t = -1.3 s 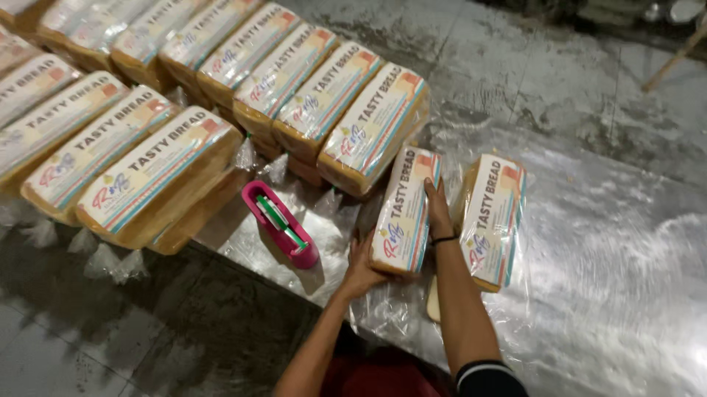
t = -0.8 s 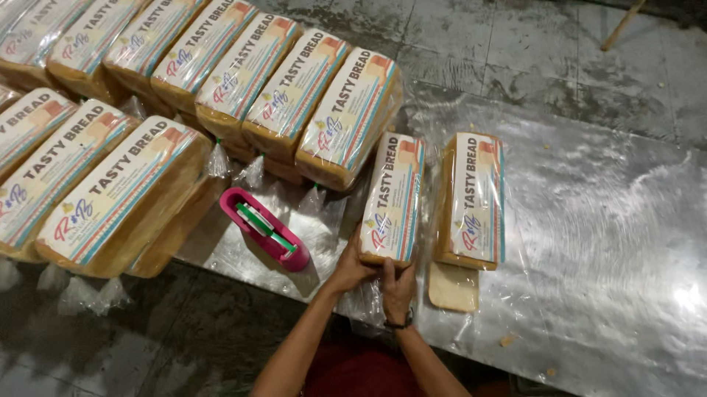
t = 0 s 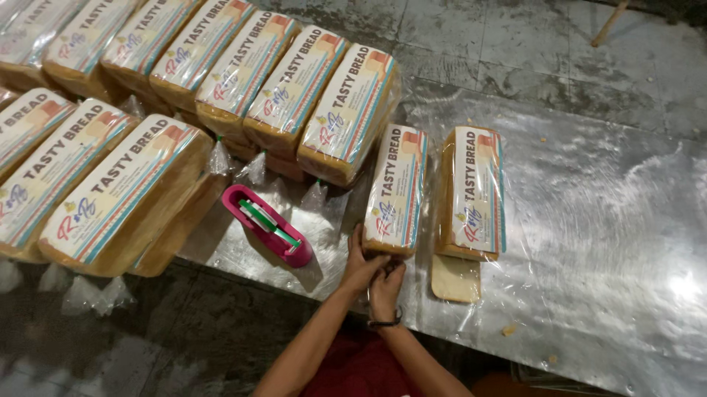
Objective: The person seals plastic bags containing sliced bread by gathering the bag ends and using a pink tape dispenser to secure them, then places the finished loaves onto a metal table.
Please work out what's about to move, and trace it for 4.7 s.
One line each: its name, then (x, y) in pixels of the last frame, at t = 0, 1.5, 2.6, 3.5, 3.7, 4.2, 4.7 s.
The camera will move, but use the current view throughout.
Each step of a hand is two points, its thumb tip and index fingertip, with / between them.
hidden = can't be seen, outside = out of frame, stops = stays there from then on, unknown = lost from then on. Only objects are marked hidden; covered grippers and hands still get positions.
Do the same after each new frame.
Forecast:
bagged bread loaf: (395, 192) (394, 203) (388, 212) (391, 214) (390, 214) (388, 219) (388, 225)
left hand: (388, 257)/(361, 223) (350, 305)/(357, 305) (349, 316)/(324, 320) (344, 324)/(341, 327) (330, 320)/(322, 322) (326, 299)/(328, 308) (347, 333)/(317, 331)
right hand: (381, 264)/(390, 252) (366, 283)/(350, 276) (351, 292)/(347, 272) (364, 304)/(362, 288) (367, 307)/(361, 289) stops

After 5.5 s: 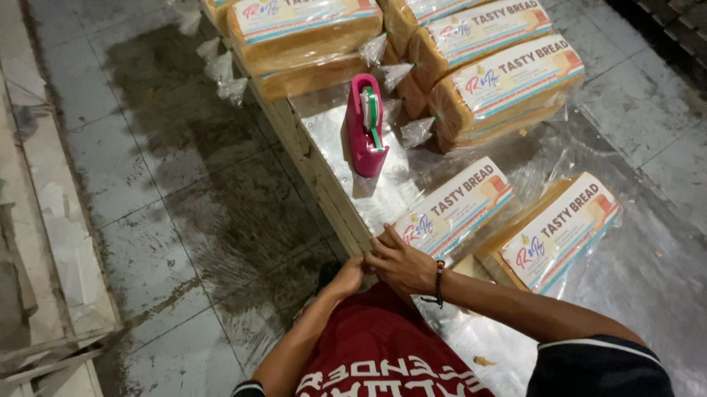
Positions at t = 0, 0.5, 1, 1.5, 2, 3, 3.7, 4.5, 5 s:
bagged bread loaf: (453, 212) (473, 217) (465, 223) (467, 230) (463, 232) (486, 214) (483, 209) (491, 214) (490, 214)
left hand: (371, 258)/(382, 260) (383, 278)/(388, 270) (386, 280)/(389, 284) (397, 291)/(397, 299) (407, 299)/(407, 308) (363, 133)/(360, 143) (351, 171)/(350, 171) (442, 274)/(438, 269) (438, 277)/(431, 271)
right hand: (384, 278)/(377, 264) (395, 280)/(399, 267) (413, 300)/(407, 287) (419, 309)/(405, 288) (418, 302)/(403, 297) (453, 277)/(446, 280) (449, 270)/(440, 271) (435, 275)/(428, 274) (433, 280)/(436, 276)

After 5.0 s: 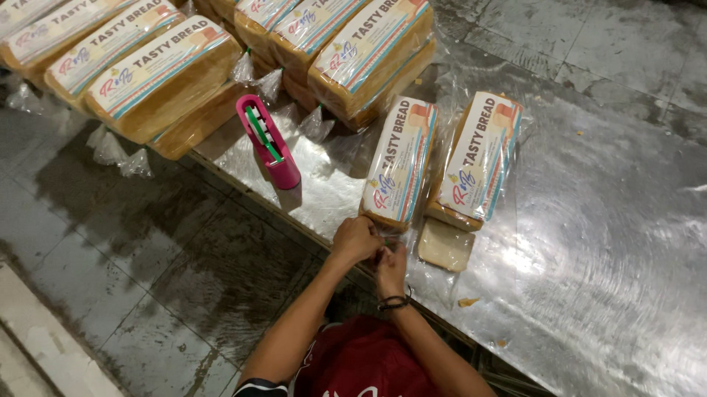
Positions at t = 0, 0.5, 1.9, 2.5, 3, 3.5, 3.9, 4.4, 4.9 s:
bagged bread loaf: (399, 163) (400, 166) (410, 177) (416, 184) (408, 188) (412, 193) (408, 193) (397, 174) (402, 116)
left hand: (379, 241)/(372, 238) (376, 240)/(375, 238) (465, 254)/(472, 249) (447, 272)/(459, 267) (483, 262)/(496, 256) (462, 279)/(464, 277) (435, 286)/(420, 270) (404, 248)/(386, 190) (363, 192)/(303, 148)
right hand: (382, 245)/(383, 241) (382, 248)/(379, 246) (447, 263)/(455, 260) (454, 265)/(453, 261) (469, 274)/(467, 275) (467, 273)/(467, 280) (446, 273)/(445, 268) (420, 241)/(419, 225) (430, 92)/(399, 86)

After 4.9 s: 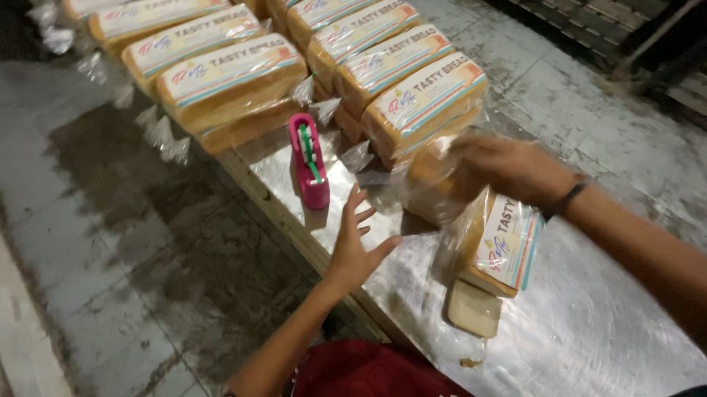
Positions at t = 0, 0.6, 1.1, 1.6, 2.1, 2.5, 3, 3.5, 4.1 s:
bagged bread loaf: (442, 176) (477, 129) (464, 158) stops
bagged bread loaf: (503, 240) (503, 240) (503, 240) (503, 240) (522, 237) (522, 235) (514, 233) (509, 257) (490, 254)
left hand: (399, 242)/(353, 185) (316, 243)/(292, 219) (396, 321)/(395, 307) (467, 363)/(466, 331) (488, 309)/(465, 305) (503, 320)/(499, 304) (461, 316)/(476, 307) (435, 368)/(440, 334) (440, 284)/(424, 268)
right hand: (485, 169)/(458, 156) (487, 135)/(493, 122) (424, 223)/(428, 212) (515, 352)/(523, 319) (526, 345)/(533, 347) (497, 338)/(501, 340) (477, 336)/(485, 321) (440, 368)/(444, 355) (548, 269)/(561, 245)

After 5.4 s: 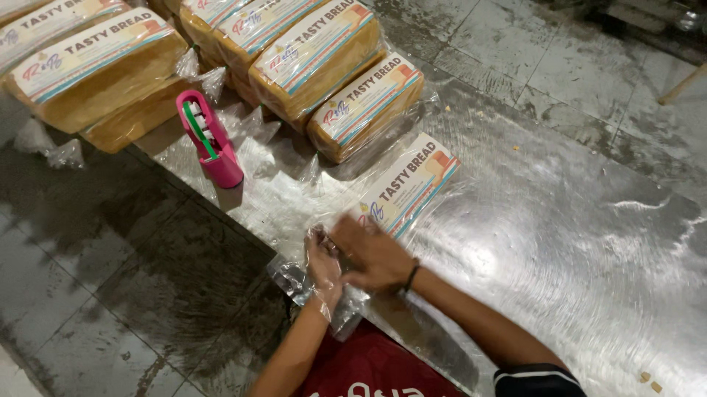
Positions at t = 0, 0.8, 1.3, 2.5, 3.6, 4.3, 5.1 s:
bagged bread loaf: (404, 191) (408, 198) (404, 204) (386, 188) (376, 186) (359, 211) (374, 203)
left hand: (311, 232)/(324, 223) (444, 164)/(413, 135) (384, 247)/(375, 196) (387, 264)/(356, 200) (354, 250)/(349, 239) (313, 257)/(325, 256) (294, 275)/(300, 276)
right hand: (345, 278)/(335, 228) (321, 283)/(317, 266) (343, 297)/(339, 289) (415, 197)/(409, 174) (351, 267)/(362, 251) (389, 201)/(409, 178) (310, 273)/(293, 244)

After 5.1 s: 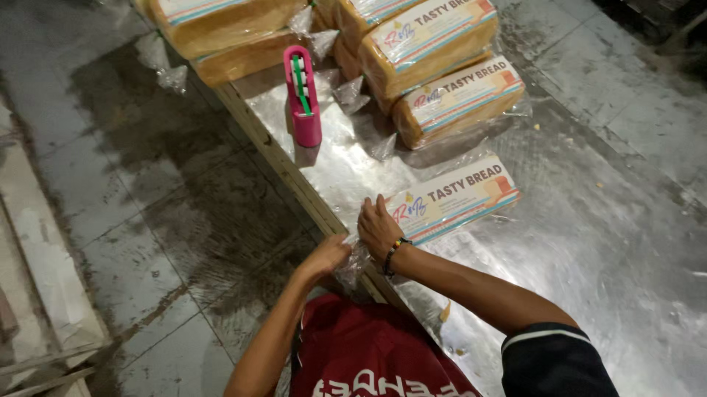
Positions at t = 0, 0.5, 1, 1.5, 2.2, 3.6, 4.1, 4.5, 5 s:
bagged bread loaf: (453, 200) (449, 202) (448, 203) (443, 203) (434, 211) (446, 212) (431, 209) (435, 207) (425, 216)
left hand: (351, 247)/(354, 250) (348, 241)/(334, 233) (346, 254)/(329, 244) (330, 251)/(330, 252) (336, 233)/(333, 245) (363, 285)/(356, 270) (369, 287)/(379, 284) (366, 291)/(365, 283) (367, 278)/(367, 290)
right hand: (373, 248)/(363, 217) (360, 240)/(364, 229) (360, 243)/(367, 231) (362, 250)/(367, 239) (362, 264)/(356, 243) (383, 285)/(383, 273) (386, 286)/(374, 271) (375, 284)/(366, 270) (470, 178)/(486, 157)

